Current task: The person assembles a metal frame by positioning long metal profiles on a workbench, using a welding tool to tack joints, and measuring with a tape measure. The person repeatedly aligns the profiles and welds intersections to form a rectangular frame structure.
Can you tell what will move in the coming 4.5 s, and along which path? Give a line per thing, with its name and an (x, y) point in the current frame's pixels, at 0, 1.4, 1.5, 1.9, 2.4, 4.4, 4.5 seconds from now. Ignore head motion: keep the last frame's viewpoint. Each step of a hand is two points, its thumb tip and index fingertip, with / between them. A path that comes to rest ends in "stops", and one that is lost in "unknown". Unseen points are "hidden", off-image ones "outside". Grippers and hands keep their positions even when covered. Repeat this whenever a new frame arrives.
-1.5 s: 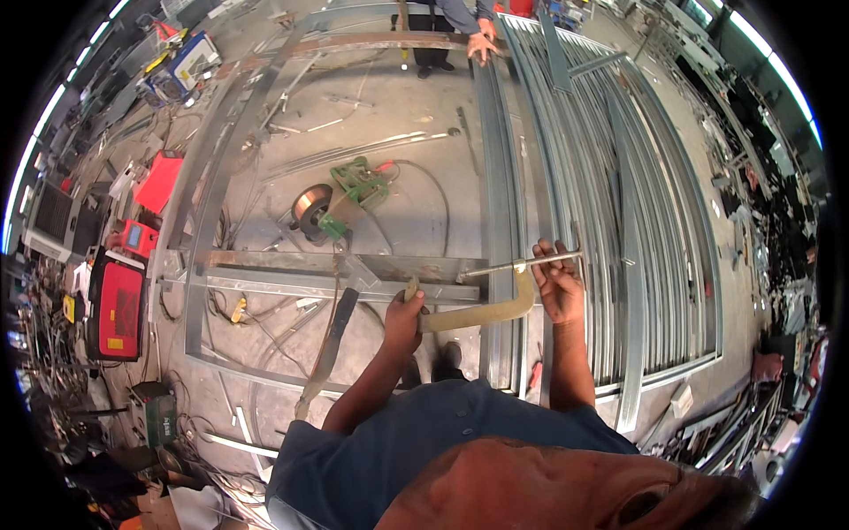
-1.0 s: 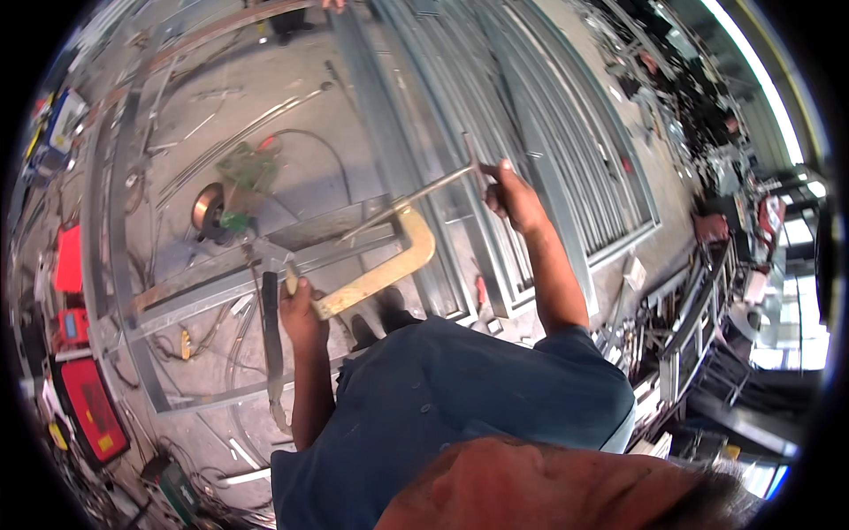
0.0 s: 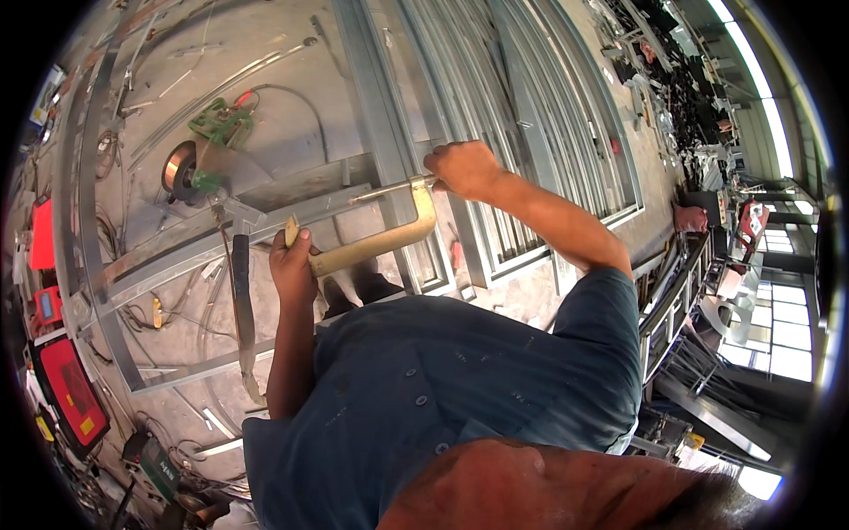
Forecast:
large yellowish C-clamp: (371, 246) (426, 230) stops
left hand: (303, 231)/(304, 235) (387, 220)/(383, 219) stops
right hand: (438, 188)/(442, 176) (468, 187)/(464, 184) stops

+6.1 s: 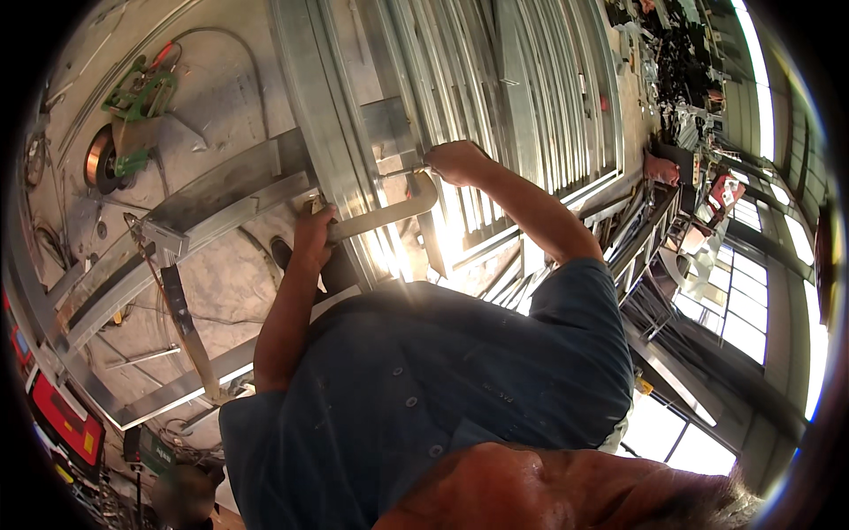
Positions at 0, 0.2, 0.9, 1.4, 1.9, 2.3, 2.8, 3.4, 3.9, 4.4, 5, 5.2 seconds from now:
large yellowish C-clamp: (379, 217) (380, 215) (379, 215) (378, 215) (378, 217) (350, 201) outside (280, 31) (273, 36) (285, 38) stops
left hand: (331, 204)/(329, 200) (331, 204)/(329, 200) (331, 205)/(329, 201) (332, 206)/(329, 199) (332, 205)/(329, 200) (284, 165)/(280, 156) unknown
right hand: (440, 169)/(432, 162) (438, 163)/(425, 155) (432, 166)/(432, 158) (435, 169)/(431, 158) (429, 169)/(428, 162) (434, 158)/(419, 117) outside outside/(284, 23) (268, 29)/(289, 26) (320, 27)/(351, 16) stops

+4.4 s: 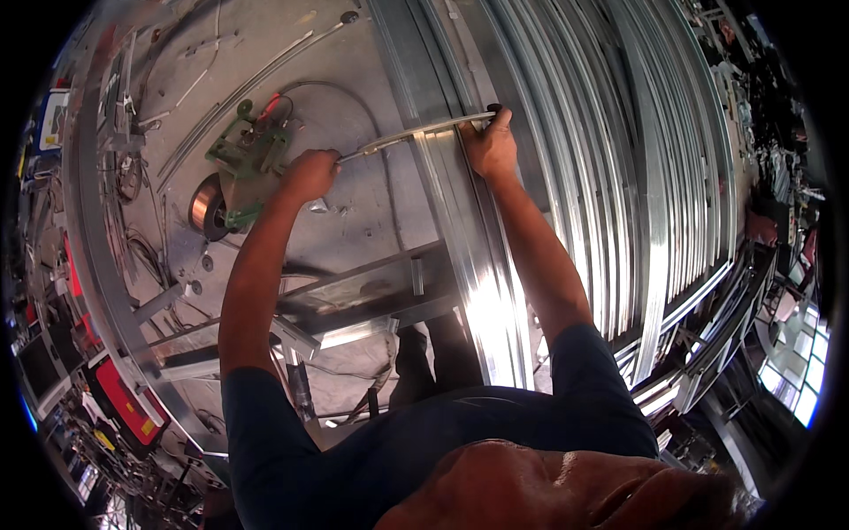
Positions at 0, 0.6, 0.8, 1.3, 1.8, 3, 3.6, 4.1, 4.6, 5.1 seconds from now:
left hand: (337, 167)/(335, 161) (336, 172)/(331, 163) (338, 162)/(334, 152) (334, 161)/(334, 148) (334, 171)/(327, 162) (300, 161)/(294, 153) (284, 190)/(275, 179) (290, 168)/(303, 192) (296, 164)/(272, 152) (276, 199)/(268, 171)
right hand: (462, 122)/(495, 109) (467, 122)/(494, 110) (469, 125)/(493, 113) (466, 126)/(490, 117) (464, 126)/(486, 116) (480, 120)/(492, 109) (478, 118)/(489, 110) stops

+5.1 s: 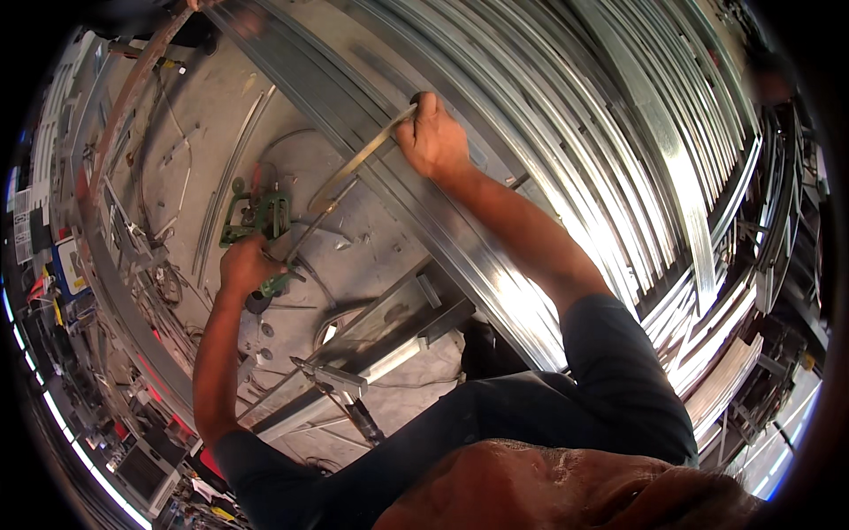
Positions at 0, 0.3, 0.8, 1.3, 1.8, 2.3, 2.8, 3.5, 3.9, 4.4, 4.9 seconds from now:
large yellowish C-clamp: (357, 160) (358, 159) (363, 156) (360, 161) (355, 158) (333, 165) (343, 163) (358, 160) (356, 158) (363, 159) (366, 161)
left hand: (279, 272)/(262, 251) (284, 265)/(268, 260) (302, 230)/(309, 260) (294, 235)/(290, 250) (289, 287)/(283, 247) (283, 275)/(292, 245) (291, 262)/(282, 236) (258, 261)/(267, 253) (267, 236)/(290, 230) (319, 244)/(312, 258) (318, 240)/(306, 244)

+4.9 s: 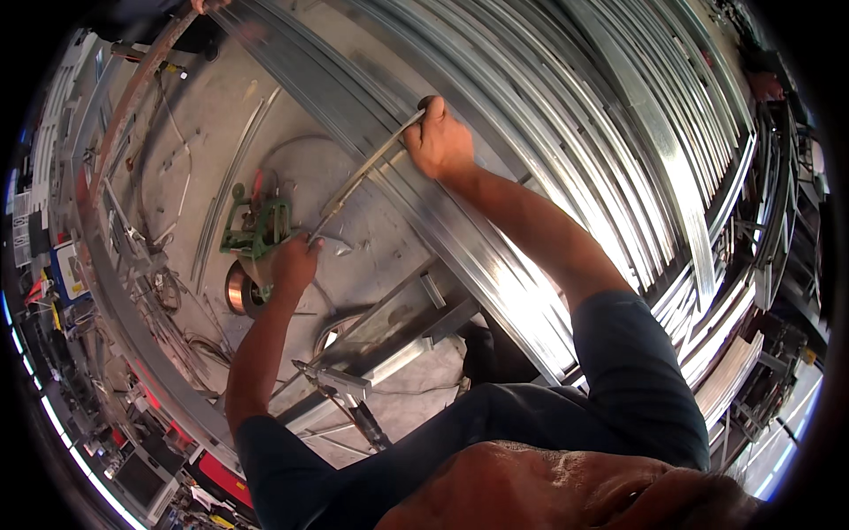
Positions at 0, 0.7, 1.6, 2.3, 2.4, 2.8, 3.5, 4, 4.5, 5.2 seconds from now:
large yellowish C-clamp: (371, 160) (347, 174) (367, 148) stops
handheld welding gun: (349, 394) (349, 394) (345, 393) (343, 377) (342, 382) (343, 382) (347, 385) (342, 393) (327, 379) (327, 379)
left hand: (322, 241)/(309, 245) (248, 224)/(263, 225) (335, 394)/(308, 398) (360, 389)/(340, 382) (363, 395)/(343, 387) (387, 433)/(364, 432) (397, 436)/(374, 436) (358, 412)/(337, 404) (363, 307)/(345, 290) (347, 302)/(333, 291)
right hand: (414, 124)/(428, 108) (374, 147)/(394, 107) (479, 241)/(489, 203) (500, 250)/(517, 227) (497, 254)/(514, 231) (511, 262)/(534, 229) (501, 298)/(540, 236) (432, 239)/(467, 172) (423, 242)/(428, 199) (430, 239)/(434, 199)

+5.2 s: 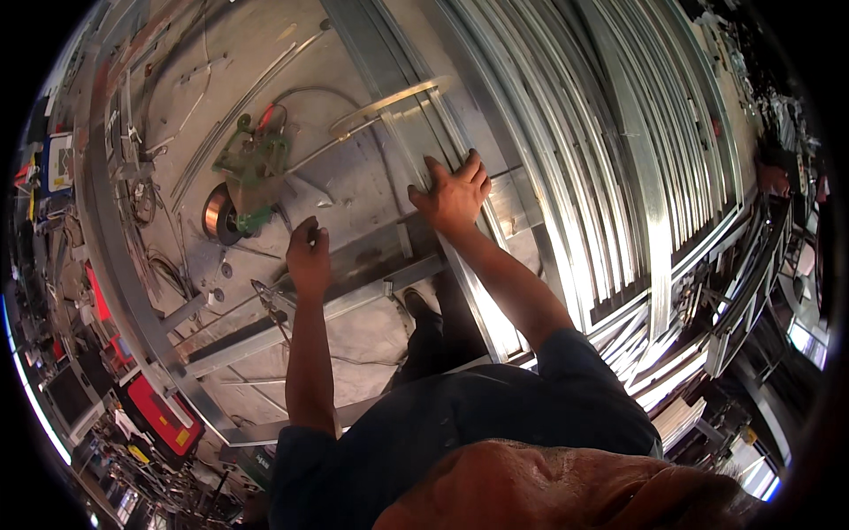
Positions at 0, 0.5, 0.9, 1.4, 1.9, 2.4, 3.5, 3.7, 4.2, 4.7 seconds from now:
handheld welding gun: (281, 302) (290, 314) (297, 301) (337, 427) (482, 201) (468, 147) (461, 139) (461, 139) stops
left hand: (323, 231)/(313, 219) (304, 327)/(275, 316) (311, 326)/(289, 308) (365, 447)/(329, 429) (504, 232)/(452, 201) (489, 183)/(444, 151) (481, 175)/(432, 144) (482, 175)/(433, 144) (485, 176)/(431, 149) (486, 179)/(432, 152)
right hand: (416, 192)/(429, 159) (418, 201)/(430, 166) (458, 277)/(467, 243) (444, 354)/(428, 326) (492, 337)/(461, 339) (487, 283)/(456, 281) (502, 267)/(465, 262) (503, 266)/(467, 262) (505, 268)/(467, 262) (509, 272)/(468, 268)

